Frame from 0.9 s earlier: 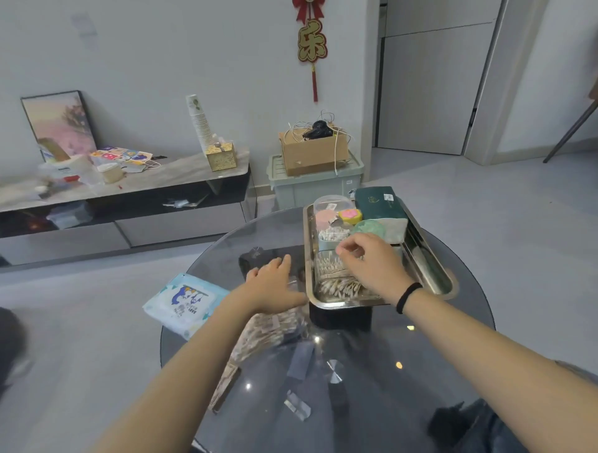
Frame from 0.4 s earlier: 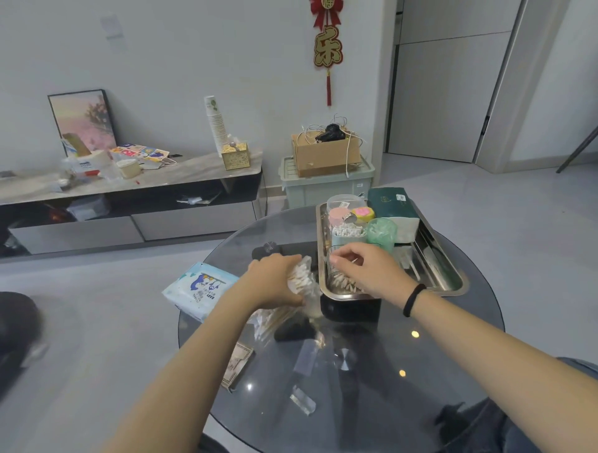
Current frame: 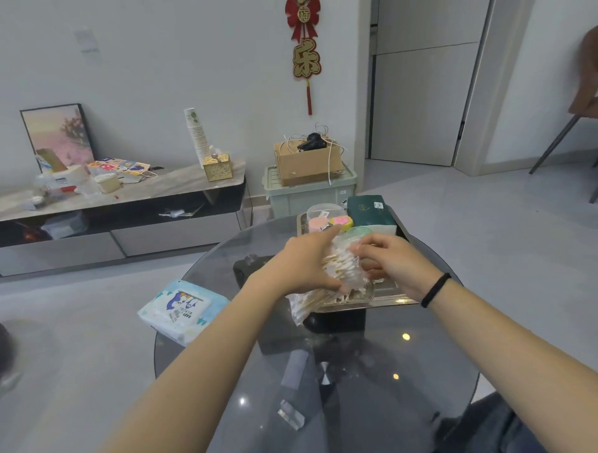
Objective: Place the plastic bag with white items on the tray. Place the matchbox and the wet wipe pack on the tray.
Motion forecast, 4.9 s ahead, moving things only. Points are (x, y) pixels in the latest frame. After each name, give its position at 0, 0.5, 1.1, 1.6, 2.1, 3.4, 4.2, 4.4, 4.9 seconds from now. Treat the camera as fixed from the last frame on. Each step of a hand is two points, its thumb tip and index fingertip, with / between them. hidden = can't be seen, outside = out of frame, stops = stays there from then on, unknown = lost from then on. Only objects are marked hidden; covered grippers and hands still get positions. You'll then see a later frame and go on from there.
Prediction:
clear plastic bag of cotton swabs: (329, 276) (427, 245) (411, 277) (413, 278) (406, 274) stops
small printed matchbox: (212, 367) (212, 367) (212, 367) (212, 367) (212, 367) (211, 391) (258, 333) (267, 323) (293, 301)
blue and white wet wipe pack: (183, 311) (183, 311) (183, 311) (183, 311) (183, 311) (183, 311) (183, 311) (183, 311) (240, 318)
left hand: (346, 288)/(342, 220) (420, 217)/(420, 212) (410, 250)/(415, 232) (408, 255)/(414, 251) (391, 256)/(392, 235) (238, 391)/(229, 337) (260, 319)/(250, 285) (236, 316)/(221, 286) (229, 349)/(248, 278)
right hand: (349, 247)/(350, 250) (450, 224)/(452, 226) (427, 271)/(418, 255) (422, 269)/(418, 269) (400, 253)/(396, 248) (249, 363)/(247, 355) (269, 319)/(268, 326) (276, 309)/(277, 317) (297, 286)/(304, 299)

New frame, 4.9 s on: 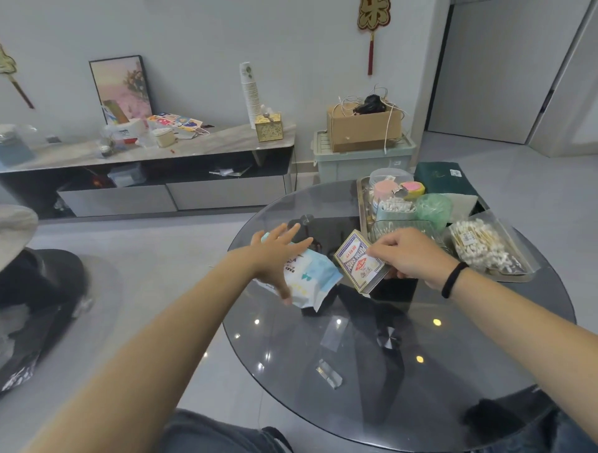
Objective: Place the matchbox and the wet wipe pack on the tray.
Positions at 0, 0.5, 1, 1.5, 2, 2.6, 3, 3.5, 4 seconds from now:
small printed matchbox: (362, 262) (421, 242) (477, 240) (457, 252) stops
blue and white wet wipe pack: (301, 274) (332, 255) (400, 208) (425, 203) (452, 188) (453, 165) (452, 169) (453, 167) (394, 170)
stainless steel tray: (437, 231) (437, 231) (437, 231) (437, 231) (437, 231) (437, 231) (437, 231) (436, 233) (376, 230)
left hand: (289, 302)/(310, 237) (358, 268)/(351, 241) (439, 215)/(405, 183) (462, 202)/(423, 175) (471, 209)/(469, 159) (449, 153)/(430, 147) (451, 153)/(433, 143) (411, 180)/(376, 186) (353, 180)/(340, 190)
right hand: (366, 248)/(370, 262) (432, 223)/(433, 239) (493, 227)/(499, 244) (462, 233)/(463, 226) (479, 166)/(465, 177) (458, 176)/(475, 180) (467, 173)/(468, 159) (470, 172)/(452, 194) (408, 173)/(399, 194)

